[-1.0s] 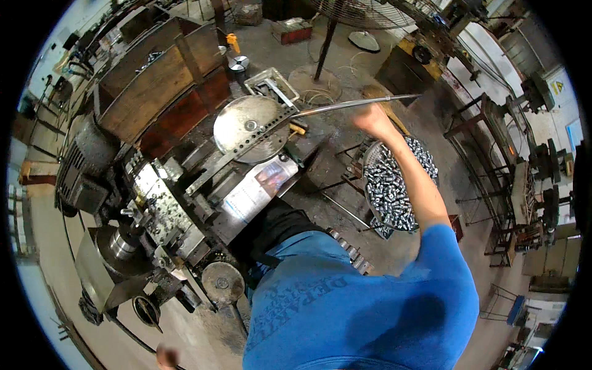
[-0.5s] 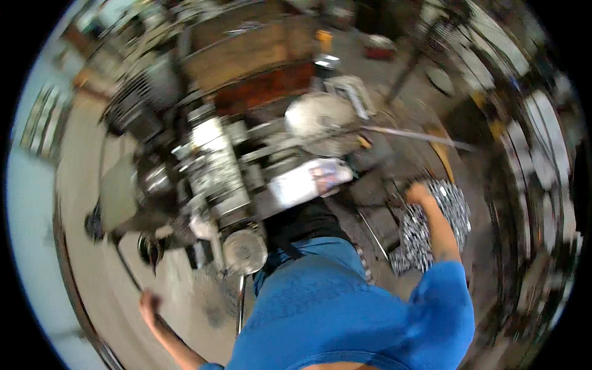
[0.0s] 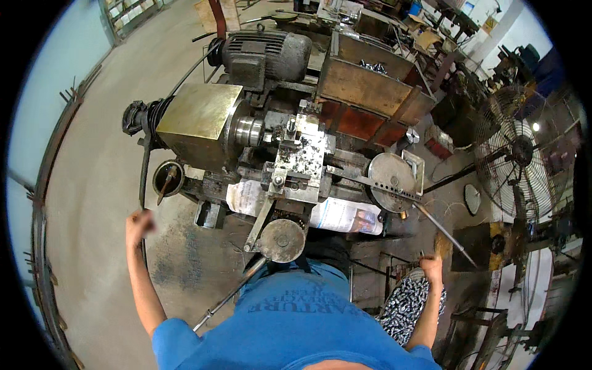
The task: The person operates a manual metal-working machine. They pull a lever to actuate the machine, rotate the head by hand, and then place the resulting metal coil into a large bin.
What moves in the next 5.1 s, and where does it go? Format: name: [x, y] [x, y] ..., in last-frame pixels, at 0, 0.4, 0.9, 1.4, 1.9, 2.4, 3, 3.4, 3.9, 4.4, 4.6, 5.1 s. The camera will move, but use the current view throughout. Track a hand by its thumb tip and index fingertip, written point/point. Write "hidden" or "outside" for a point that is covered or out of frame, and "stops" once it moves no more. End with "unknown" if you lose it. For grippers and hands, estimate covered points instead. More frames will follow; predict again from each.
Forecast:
long dark steel clamping lever: [143, 194] [146, 196] [145, 214] [118, 200] [120, 218] [120, 218] [120, 218] [120, 218] [120, 218] [122, 206] [124, 210] [142, 204]
shiny feed lever on round disc: [446, 233] [446, 233] [446, 233] [446, 233] [448, 236] [429, 250] [400, 282] [436, 244] [445, 236] stops
sliding lathe tool carriage: [302, 157] [302, 157] [302, 157] [302, 157] [302, 157] [288, 161] [287, 159] [283, 161] [291, 161] [302, 160] stops
small shiny metal workpiece: [423, 255] [280, 133] [275, 134] [269, 136] [264, 137] [264, 137] [264, 137] [264, 137] [264, 137] [261, 133] [275, 125] [316, 107]
left hand: [149, 212]/[148, 216] [152, 222]/[145, 218] [152, 248]/[146, 249] [109, 231]/[107, 225] [196, 222]/[192, 216] [185, 239]/[182, 232] [185, 236]/[187, 227] [198, 216]/[194, 208] [205, 219]/[198, 214] [132, 193]/[129, 187] [133, 218]/[123, 217] [151, 216]/[149, 219]
right hand: [422, 263]/[422, 261] [288, 163]/[284, 146] [267, 145]/[271, 134] [270, 147]/[272, 140] [397, 199]/[397, 189] [427, 252]/[433, 248] [396, 278]/[409, 270] [434, 242]/[442, 234] [431, 226]/[439, 215] [272, 152]/[270, 143] [263, 154]/[264, 148] [320, 120]/[327, 114]

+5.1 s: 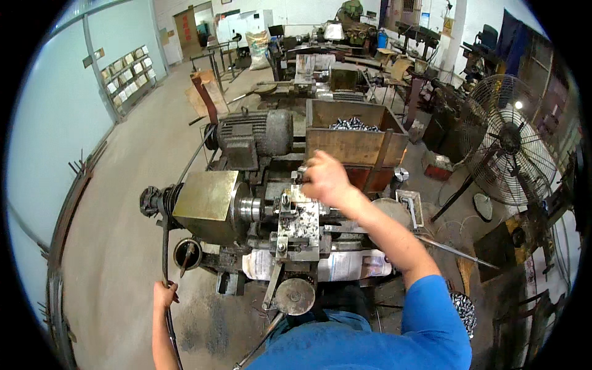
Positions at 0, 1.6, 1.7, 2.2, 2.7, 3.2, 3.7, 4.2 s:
long dark steel clamping lever: [166, 276] [166, 274] [168, 273] [167, 280] [166, 286] [135, 283] [155, 287] [155, 287]
shiny feed lever on round disc: [460, 253] [460, 253] [460, 253] [460, 253] [460, 253] [460, 253] [458, 253] [439, 292]
small shiny metal workpiece: hidden [446, 291] [450, 272] [274, 198] [279, 197] [284, 196] [270, 207] [270, 207]
left hand: [176, 285]/[174, 288] [173, 280]/[173, 283] [174, 280]/[174, 283] [179, 305]/[169, 302] [179, 311]/[173, 310] [147, 284]/[140, 281] [215, 284]/[215, 280] [213, 308]/[211, 304]
right hand: [307, 188]/[311, 181] [451, 292]/[450, 288] [452, 276]/[450, 269] [282, 219]/[280, 211] [263, 210]/[270, 203] [277, 206]/[276, 198] [420, 237]/[421, 225] [433, 293]/[441, 285]

